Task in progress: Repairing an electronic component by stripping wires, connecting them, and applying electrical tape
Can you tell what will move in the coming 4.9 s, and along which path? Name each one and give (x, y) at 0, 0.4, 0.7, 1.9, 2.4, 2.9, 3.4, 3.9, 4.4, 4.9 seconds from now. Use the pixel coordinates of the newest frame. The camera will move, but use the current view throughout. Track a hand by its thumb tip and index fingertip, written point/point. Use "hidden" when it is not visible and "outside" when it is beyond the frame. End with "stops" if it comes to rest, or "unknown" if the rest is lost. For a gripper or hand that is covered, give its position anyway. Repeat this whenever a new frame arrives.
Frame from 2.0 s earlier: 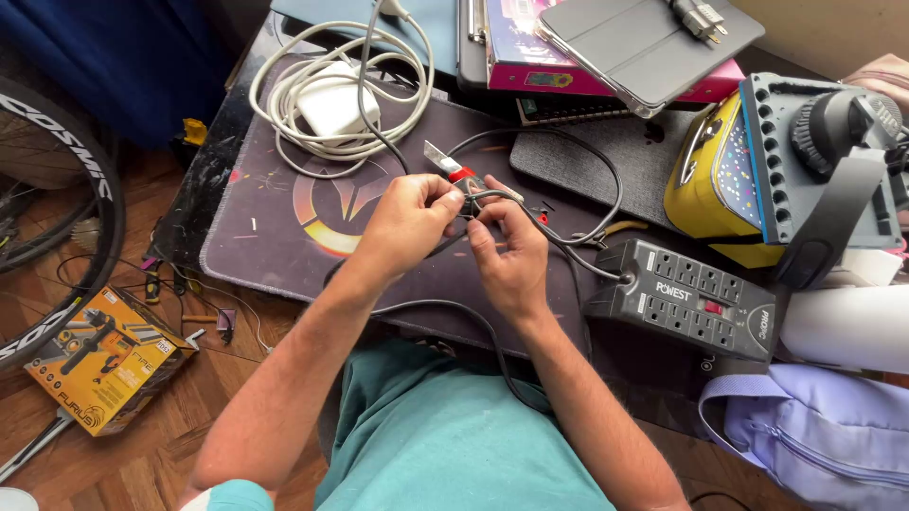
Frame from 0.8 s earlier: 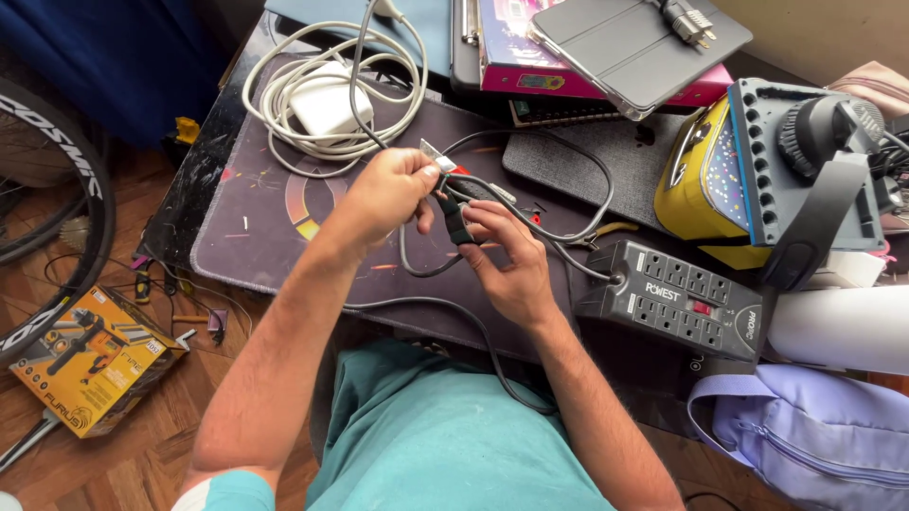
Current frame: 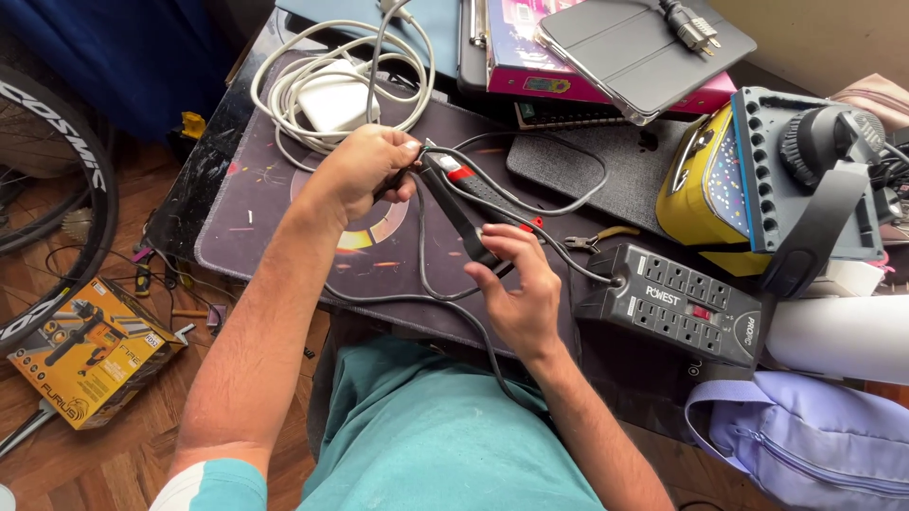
black electrical tape roll: (490, 257) (497, 264) (505, 278) (479, 254) (455, 262) (434, 269) (307, 280) (279, 276) (271, 279) (252, 280)
red and black utility knife: (479, 187) (479, 187) (479, 187) (479, 187) (476, 186) (458, 193) (462, 207) (363, 320) (229, 367) (199, 328)
black spliced power cable: (420, 152) (419, 145) (414, 140) (399, 137) (362, 207) stops
left hand: (416, 146)/(423, 153) (417, 138)/(424, 145) (409, 132)/(416, 139) (391, 128)/(399, 134) (384, 206)/(387, 216) (439, 268)/(424, 264) (328, 269)/(325, 253) (282, 258)/(305, 247) (287, 265)/(278, 250) (276, 268)/(263, 248)
right hand: (466, 262)/(483, 238) (476, 272)/(497, 272) (478, 289)/(507, 300) (474, 263)/(471, 241) (486, 211)/(487, 186) (466, 199)/(484, 187) (489, 221)/(499, 200) (445, 282)/(418, 254) (336, 314)/(303, 266) (290, 289)/(269, 232)

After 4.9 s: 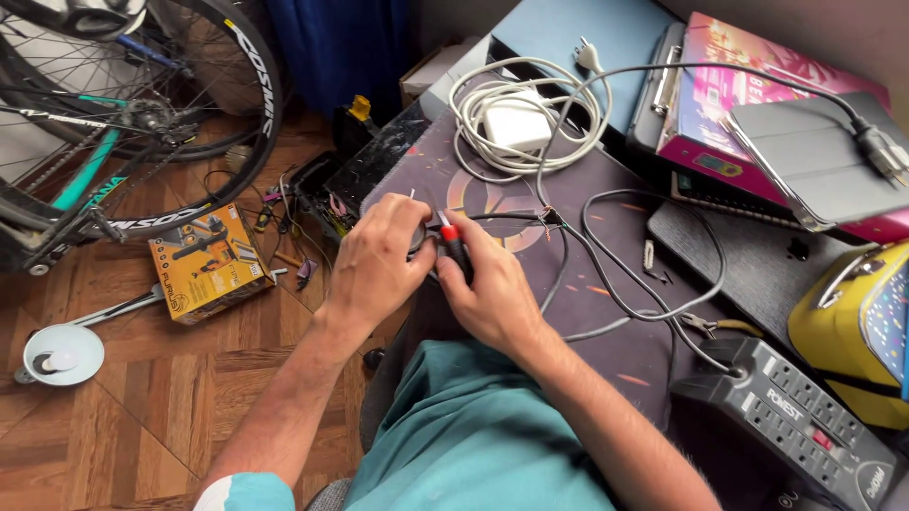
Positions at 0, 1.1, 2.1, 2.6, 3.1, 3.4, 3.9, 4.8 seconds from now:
black electrical tape roll: (419, 241) (418, 214) (456, 236) (471, 236) (484, 246) (493, 242) (512, 240) (527, 243)
red and black utility knife: (457, 253) (475, 296) (503, 304) (514, 307) (523, 314) (527, 325) (540, 335) (575, 393)
left hand: (429, 240)/(427, 220) (436, 202)/(434, 205) (476, 214)/(495, 236) (494, 223)/(505, 232) (512, 242)/(514, 248) (514, 233)/(521, 233) (528, 214)/(541, 220) (527, 213)/(532, 224)
right hand: (442, 260)/(443, 209) (471, 251)/(457, 225) (494, 264)/(502, 260) (511, 274)/(520, 269) (518, 281)/(532, 281) (525, 281)/(538, 281) (538, 281)/(546, 282) (565, 337)/(575, 347)

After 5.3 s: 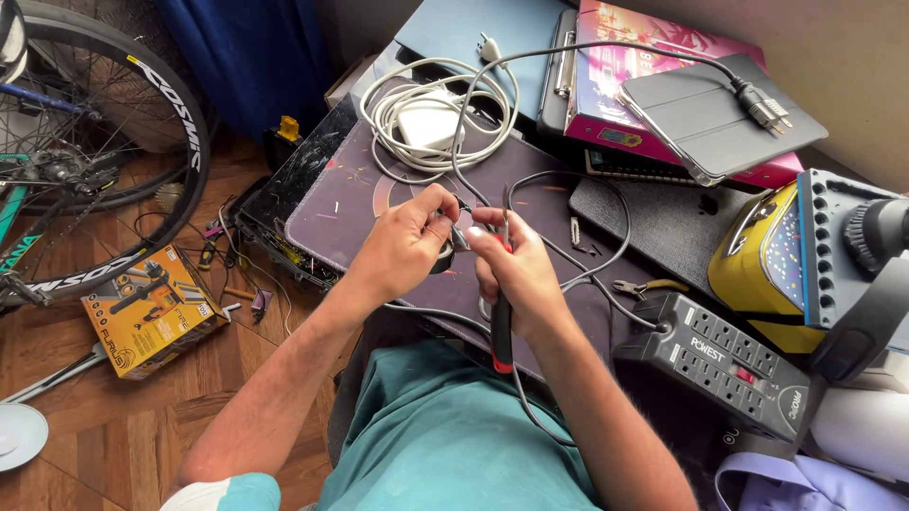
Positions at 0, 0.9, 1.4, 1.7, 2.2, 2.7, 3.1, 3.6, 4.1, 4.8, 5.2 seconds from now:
black electrical tape roll: (442, 255) (375, 215) (340, 193) stops
red and black utility knife: (503, 301) (501, 328) (508, 350) (526, 338) (539, 306) (537, 192) (514, 193) stops
black spliced power cable: (466, 207) (466, 207) (466, 207) (466, 207) (437, 226) (434, 226) (428, 229) (434, 248) (443, 230) (460, 240) (469, 248)
strip of black electrical tape: hidden (453, 262) (466, 282) (472, 273) (422, 254) (426, 254) (426, 258) (450, 280) (443, 230) (453, 248) (479, 255)
left hand: (443, 221)/(458, 223) (368, 194)/(379, 170) (462, 267)/(478, 261) (465, 273)/(468, 268) (397, 247)/(418, 233) (413, 246)/(432, 242) (413, 242)/(426, 253) (420, 255)/(432, 232) (423, 229)/(444, 227) (465, 251)/(446, 234) (469, 263)/(463, 245)
right hand: (471, 236)/(474, 218) (461, 291)/(465, 278) (460, 322)/(468, 293) (475, 315)/(482, 289) (521, 265)/(522, 247) (537, 203)/(542, 167) (430, 270)/(427, 249) (461, 298)/(471, 302) (440, 347)/(447, 324) (473, 240)/(477, 240) (482, 248)/(497, 235)

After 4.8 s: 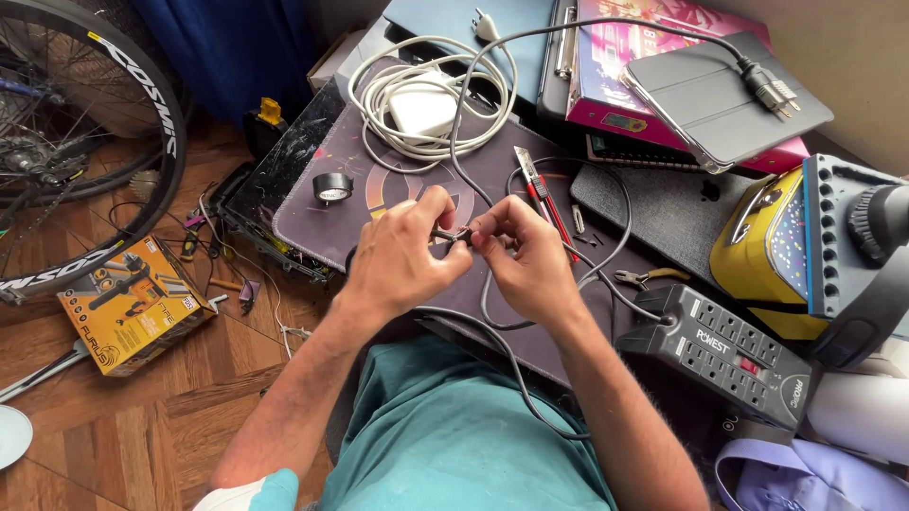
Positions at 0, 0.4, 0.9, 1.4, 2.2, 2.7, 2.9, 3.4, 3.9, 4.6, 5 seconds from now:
black spliced power cable: (463, 236) (473, 245) (480, 228) (484, 226) (479, 238) (479, 235) (479, 237) (473, 232) (472, 224) (481, 220) (480, 210)
strip of black electrical tape: (454, 244) (483, 251) (490, 232) (485, 230) (485, 243) (511, 239) (510, 240) (495, 235) (488, 220) (547, 196) (506, 265)
left hand: (468, 248)/(447, 229) (472, 260)/(465, 240) (478, 241)/(482, 241) (479, 236)/(485, 228) (475, 249)/(493, 242) (475, 248)/(495, 245) (473, 250)/(495, 246) (470, 241)/(490, 235) (472, 234)/(491, 224) (477, 231)/(494, 223) (482, 213)/(489, 208)
right hand: (475, 234)/(479, 234) (486, 243)/(501, 230) (480, 247)/(506, 230) (487, 230)/(492, 225) (486, 247)/(490, 242) (484, 256)/(499, 245) (489, 256)/(500, 245) (499, 266)/(489, 203) (491, 230)/(499, 209) (522, 193)/(531, 191) (511, 262)/(483, 258)

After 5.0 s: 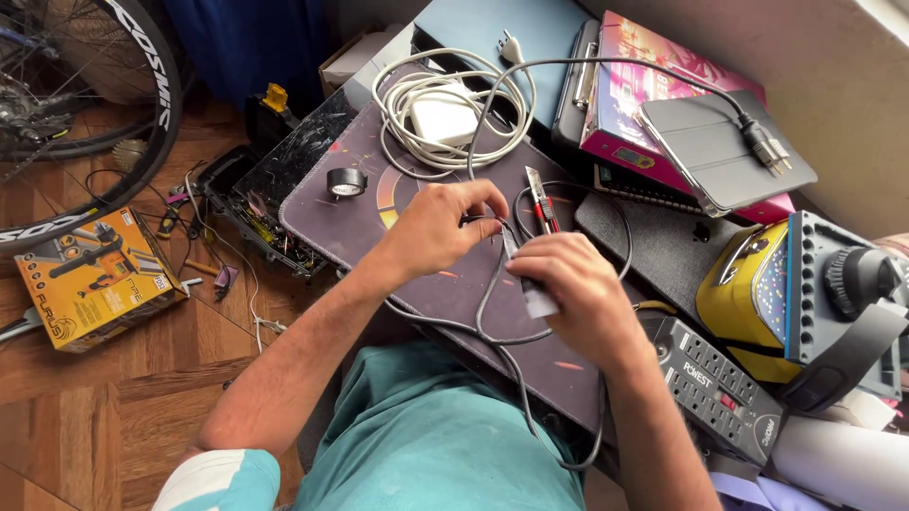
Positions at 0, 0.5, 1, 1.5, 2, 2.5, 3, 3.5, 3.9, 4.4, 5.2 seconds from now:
black spliced power cable: (500, 221) (512, 232) (497, 225) (504, 216) (512, 216) (493, 208) (484, 191) (489, 180) (492, 184) (492, 189) (493, 197)
strip of black electrical tape: (525, 277) (535, 235) (519, 207) (489, 246) (504, 228) (494, 231) (481, 224) (486, 210) (486, 190) (483, 174) (487, 153)
left hand: (500, 224)/(508, 220) (505, 238)/(498, 237) (492, 230)/(493, 227) (492, 213)/(507, 213) (496, 214)/(507, 223) (484, 229)/(502, 229) (474, 216)/(481, 217) (480, 198)/(486, 200) (484, 172)/(484, 182) (477, 164)/(481, 177) (462, 141)/(479, 185)
right hand: (530, 275)/(506, 267) (533, 222)/(538, 202) (514, 180)/(548, 160) (477, 312)/(467, 296) (522, 216)/(517, 199) (510, 208)/(498, 204) (494, 180)/(484, 194) (503, 166)/(490, 185) (500, 198)/(494, 184) (503, 199)/(502, 191) (500, 188)/(495, 187)

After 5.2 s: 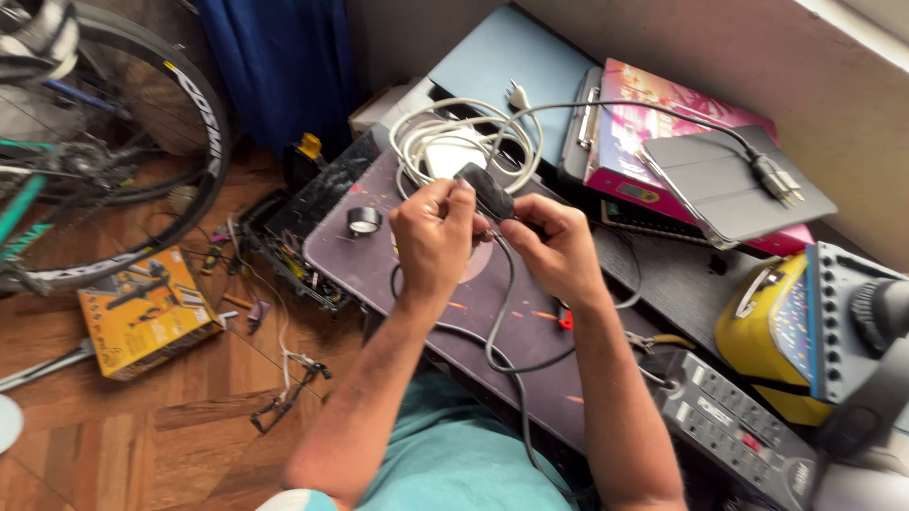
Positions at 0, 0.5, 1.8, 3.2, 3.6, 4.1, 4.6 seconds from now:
black spliced power cable: (491, 230) (492, 219) (510, 216) (516, 210) (507, 207) (499, 216) (494, 220)
strip of black electrical tape: (484, 190) (499, 216) (508, 201) (510, 216) (504, 210) (500, 217) (494, 221)
left hand: (461, 180)/(478, 219) (469, 221)/(461, 253) (502, 194)/(513, 207) (493, 197)/(497, 215) (506, 208)/(499, 211) (488, 216)/(491, 214) (488, 234)/(491, 223)
right hand: (499, 222)/(494, 221) (514, 209)/(513, 209) (519, 220)/(512, 232) (526, 212)/(518, 197) (521, 207)/(513, 195) (514, 219)/(500, 208) (501, 208)/(495, 214)

